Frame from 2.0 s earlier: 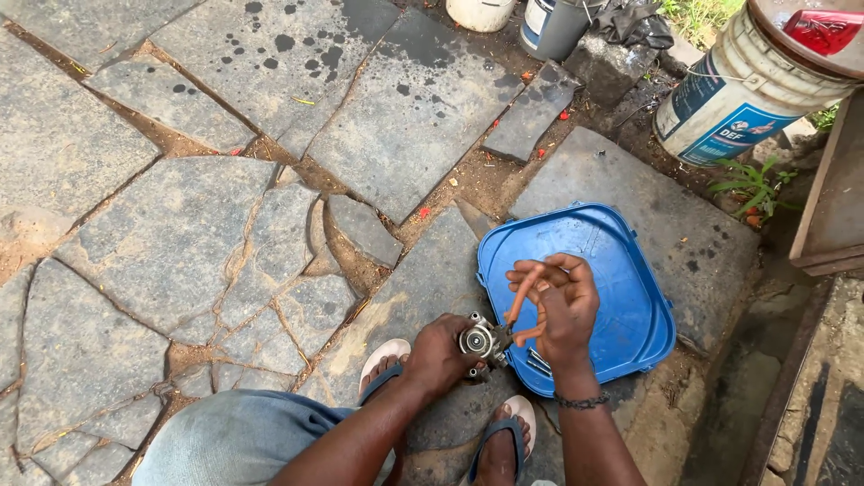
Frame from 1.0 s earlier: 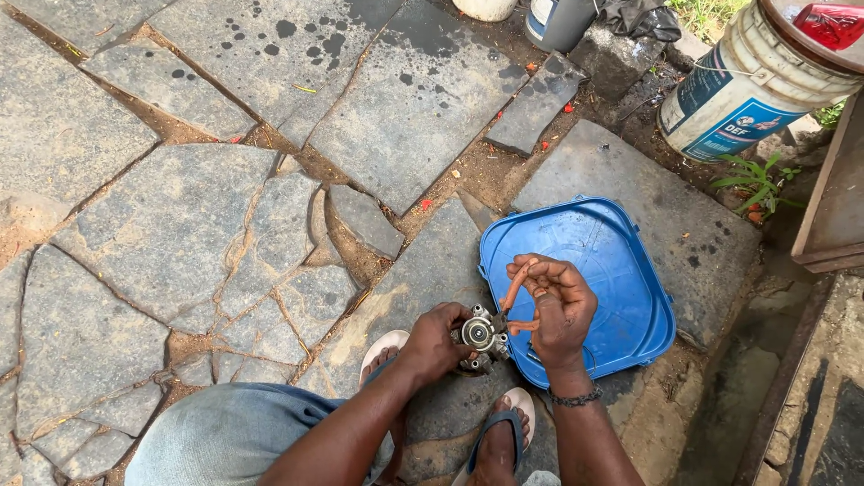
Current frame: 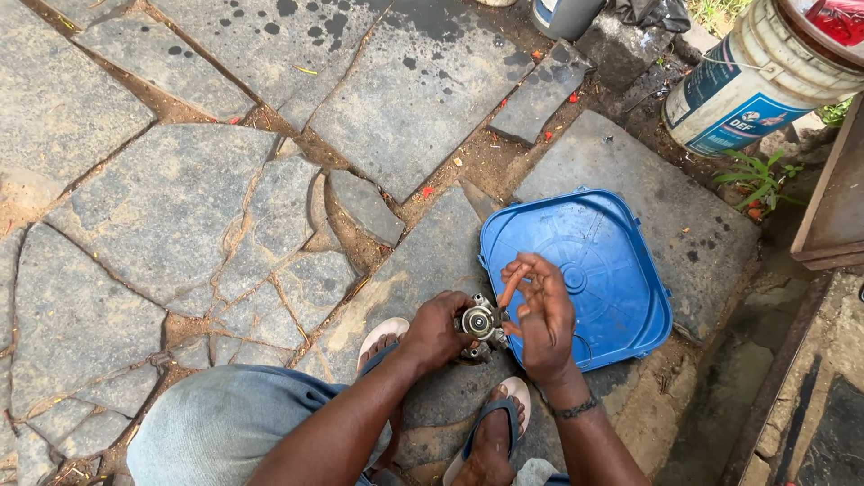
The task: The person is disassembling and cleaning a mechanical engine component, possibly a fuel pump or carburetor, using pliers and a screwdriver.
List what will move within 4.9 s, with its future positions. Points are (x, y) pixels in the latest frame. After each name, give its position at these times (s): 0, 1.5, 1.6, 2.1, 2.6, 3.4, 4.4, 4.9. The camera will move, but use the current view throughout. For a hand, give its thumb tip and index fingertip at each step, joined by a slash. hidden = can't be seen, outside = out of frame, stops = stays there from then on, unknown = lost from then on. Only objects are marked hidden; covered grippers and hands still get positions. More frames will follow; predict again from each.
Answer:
right hand: (526, 307)/(522, 258) (512, 296)/(495, 279) (514, 290)/(498, 274) (519, 281)/(502, 278) (522, 283)/(506, 281) (523, 248)/(510, 240) (538, 253)/(521, 235) (526, 272)/(512, 253)

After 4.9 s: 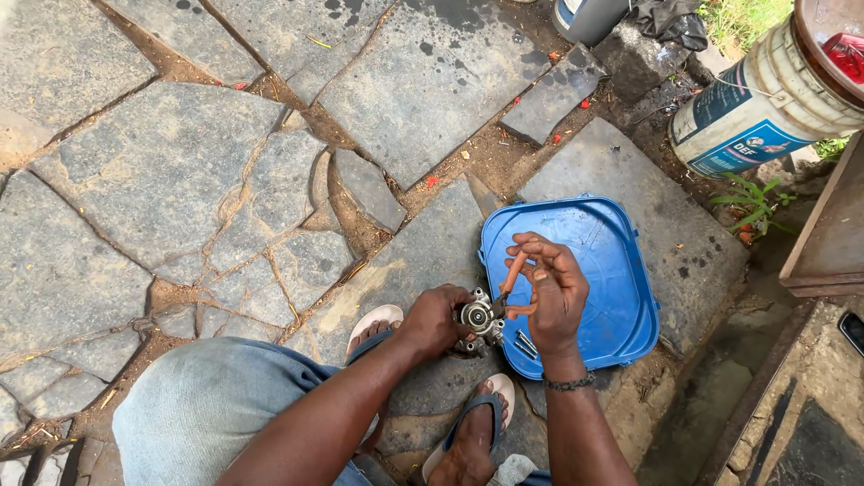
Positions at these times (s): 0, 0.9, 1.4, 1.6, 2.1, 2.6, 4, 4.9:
left hand: (470, 339)/(472, 306) (471, 331)/(481, 309) (474, 336)/(487, 312) (474, 333)/(484, 310) (488, 340)/(497, 299) (492, 339)/(498, 298) (466, 342)/(465, 309) (462, 342)/(461, 308)
right hand: (537, 269)/(526, 248) (523, 271)/(522, 231) (510, 260)/(508, 222) (534, 274)/(533, 238) (550, 300)/(556, 259) (535, 300)/(541, 249) (520, 299)/(518, 276) (519, 293)/(514, 277)

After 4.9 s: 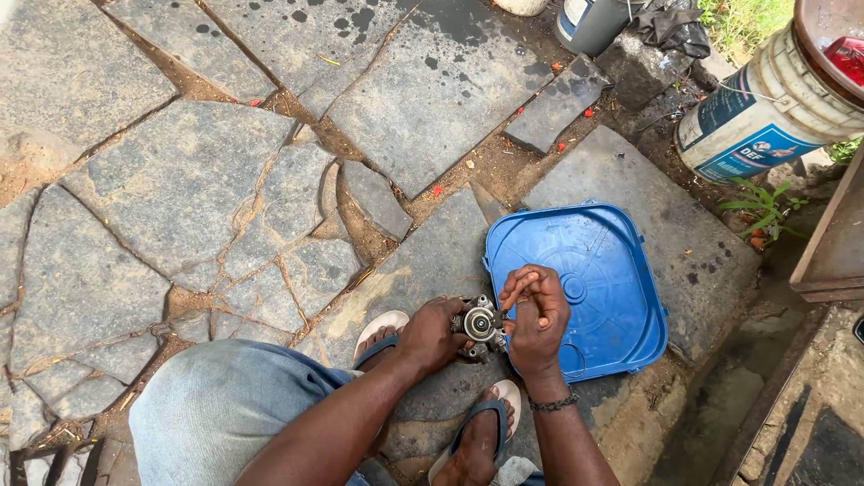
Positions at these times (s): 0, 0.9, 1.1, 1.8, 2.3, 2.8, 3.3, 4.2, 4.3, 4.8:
right hand: (523, 294)/(518, 278) (522, 277)/(516, 278) (519, 277)/(512, 279) (510, 273)/(504, 278) (526, 273)/(524, 250) (530, 290)/(538, 245) (525, 306)/(540, 262) (525, 294)/(522, 279) (522, 293)/(519, 279) (511, 290)/(510, 280)

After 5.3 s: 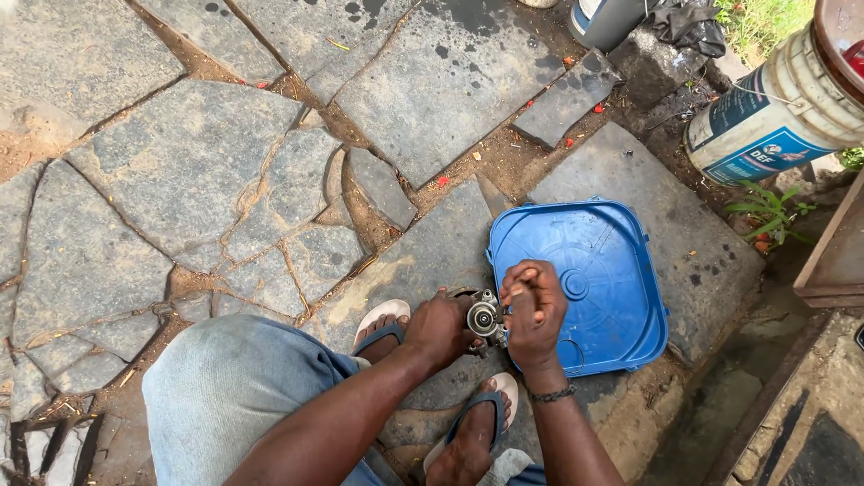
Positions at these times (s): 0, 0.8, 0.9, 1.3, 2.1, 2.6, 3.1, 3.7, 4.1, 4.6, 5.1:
orange-handled pliers: (506, 306) (515, 304) (519, 303) (517, 307) (515, 323) (519, 326) (518, 330) (513, 327) (507, 324) (510, 315) (511, 312)
right hand: (520, 283)/(515, 275) (531, 271)/(533, 275) (538, 272)/(538, 269) (526, 284)/(551, 232) (529, 317)/(549, 269) (538, 315)/(553, 275) (537, 313)/(538, 297) (532, 316)/(528, 294) (522, 309)/(519, 296) (529, 294)/(524, 285) (531, 291)/(524, 277)

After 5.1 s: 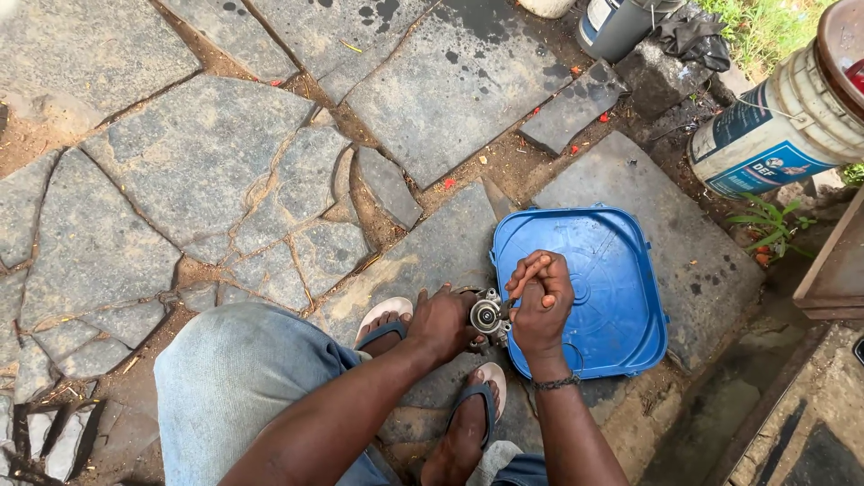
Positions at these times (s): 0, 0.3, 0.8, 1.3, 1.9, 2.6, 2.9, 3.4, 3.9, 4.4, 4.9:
orange-handled pliers: (513, 301) (511, 289) (520, 309) (517, 301) (516, 318) (519, 314) stops
left hand: (479, 338)/(475, 307) (481, 337)/(476, 303) (484, 336)/(477, 305) (483, 337)/(476, 306) (504, 342)/(507, 290) (496, 346)/(495, 300) (487, 337)/(488, 312) (488, 339)/(490, 310) stops
right hand: (533, 281)/(527, 267) (514, 278)/(513, 277) (533, 291)/(537, 261) (536, 271)/(527, 260) (532, 314)/(537, 295) (546, 293)/(558, 256) (550, 289)/(555, 271) (567, 276)/(553, 279) (561, 281)/(546, 292) (564, 280)/(550, 286) (572, 285)/(561, 284)

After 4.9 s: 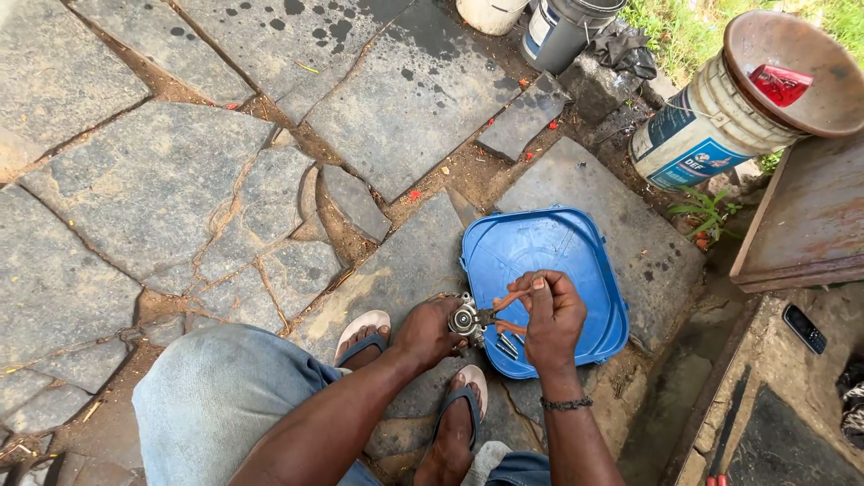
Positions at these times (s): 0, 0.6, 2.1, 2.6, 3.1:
metal fuel pump: (464, 323) (468, 322) (500, 349) hidden hidden
left hand: (464, 339)/(463, 307) (468, 340)/(464, 316) (469, 318)/(469, 313) unknown
right hand: (536, 279)/(527, 280) (521, 305)/(541, 258) unknown

